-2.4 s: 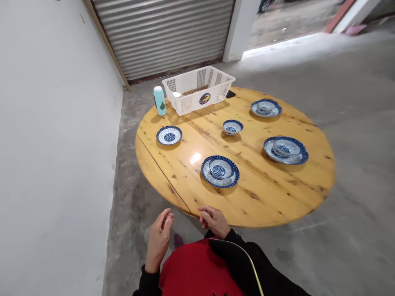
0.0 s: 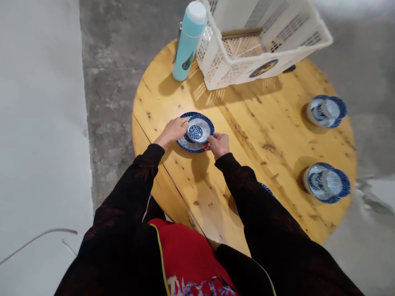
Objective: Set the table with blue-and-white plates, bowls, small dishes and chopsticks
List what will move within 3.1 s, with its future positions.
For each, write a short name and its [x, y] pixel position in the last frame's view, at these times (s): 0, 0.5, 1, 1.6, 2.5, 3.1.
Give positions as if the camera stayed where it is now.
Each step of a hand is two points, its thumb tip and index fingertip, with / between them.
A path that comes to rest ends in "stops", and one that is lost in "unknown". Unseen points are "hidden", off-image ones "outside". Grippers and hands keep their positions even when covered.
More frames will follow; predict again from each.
blue-and-white bowl: [198, 131] [197, 132] [196, 132] [200, 121] stops
left hand: [186, 123]/[188, 132] [185, 124]/[186, 132] [182, 123]/[186, 125] [183, 158]/[187, 154] outside/[274, 281] outside
right hand: [207, 140]/[207, 139] [206, 141]/[208, 141] [207, 140]/[207, 140] [207, 188]/[205, 186] outside/[270, 287] outside

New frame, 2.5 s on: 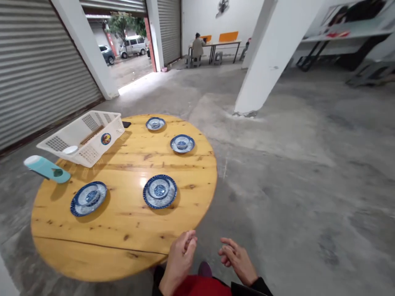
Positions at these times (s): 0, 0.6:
left hand: [194, 240]/[198, 236] [249, 211]/[250, 211]
right hand: [222, 246]/[220, 242] [274, 233]/[269, 233]

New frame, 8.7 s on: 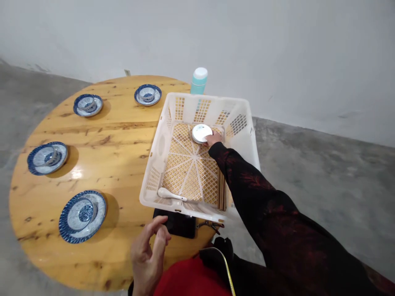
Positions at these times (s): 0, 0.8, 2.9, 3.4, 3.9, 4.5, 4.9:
small white dish with leaf motif: hidden [185, 164] [112, 155] [113, 155] [110, 156] [110, 152] [110, 151]
left hand: [161, 230]/[166, 220] [174, 164]/[174, 156] [104, 156]/[109, 157] unknown

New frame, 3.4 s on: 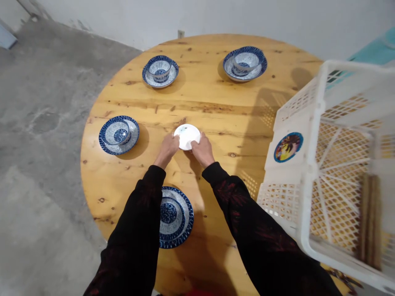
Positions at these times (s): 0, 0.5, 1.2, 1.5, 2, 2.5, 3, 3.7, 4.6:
small white dish with leaf motif: [187, 136] [189, 138] [188, 133] [188, 131] [187, 132] [207, 136] [233, 240] [213, 246] [214, 245]
right hand: [192, 143]/[194, 134] [193, 140]/[195, 140] [195, 136]/[194, 136] [193, 133]/[192, 133] [198, 135]/[200, 133] [214, 142]/[212, 146] [242, 246]/[240, 251] [224, 255]/[220, 243] [230, 256]/[229, 241]

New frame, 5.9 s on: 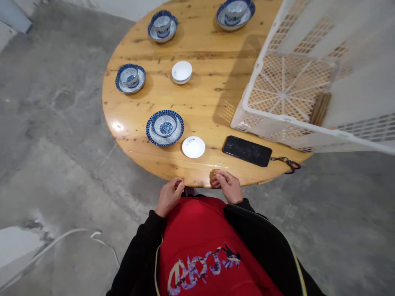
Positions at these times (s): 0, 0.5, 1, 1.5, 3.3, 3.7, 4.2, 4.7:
small white dish with leaf motif: [181, 71] [181, 71] [181, 71] [181, 71] [184, 66] [137, 87] [131, 95] [129, 98]
left hand: [183, 184]/[185, 185] [177, 192]/[180, 192] [116, 188]/[122, 187] [91, 180]/[100, 180] [107, 98]/[111, 103] [112, 79]/[114, 87] [116, 78]/[117, 85] [117, 76]/[119, 83]
right hand: [216, 173]/[214, 173] [208, 180]/[208, 178] [142, 178]/[145, 177] [118, 173]/[121, 172] [187, 76]/[189, 80] [143, 100]/[146, 103] [135, 106]/[140, 111] [134, 109]/[138, 113]

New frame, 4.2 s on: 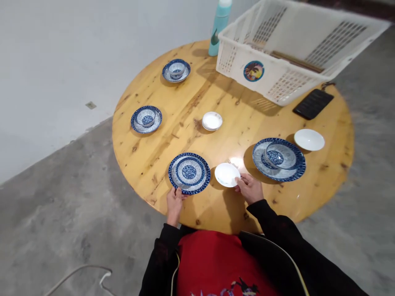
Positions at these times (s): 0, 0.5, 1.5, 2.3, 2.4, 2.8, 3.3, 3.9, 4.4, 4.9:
small white floral dish: [212, 120] [212, 120] [212, 120] [212, 120] [212, 120] [212, 120] [212, 120] [212, 120] [211, 121] [195, 142]
left hand: [182, 185]/[182, 191] [182, 183]/[182, 186] [182, 192]/[182, 195] [191, 201]/[191, 203] [191, 201]/[191, 203] [190, 202]/[190, 204] [183, 204]/[183, 205] [172, 213]/[174, 213] [179, 213]/[181, 216] [186, 206]/[186, 209]
right hand: [235, 178]/[235, 177] [237, 182]/[236, 180] [236, 175]/[233, 175] [238, 179]/[235, 176] [238, 178]/[235, 176] [237, 176]/[234, 174] [243, 175]/[240, 175] [225, 130]/[225, 133] [217, 125]/[216, 128] unknown

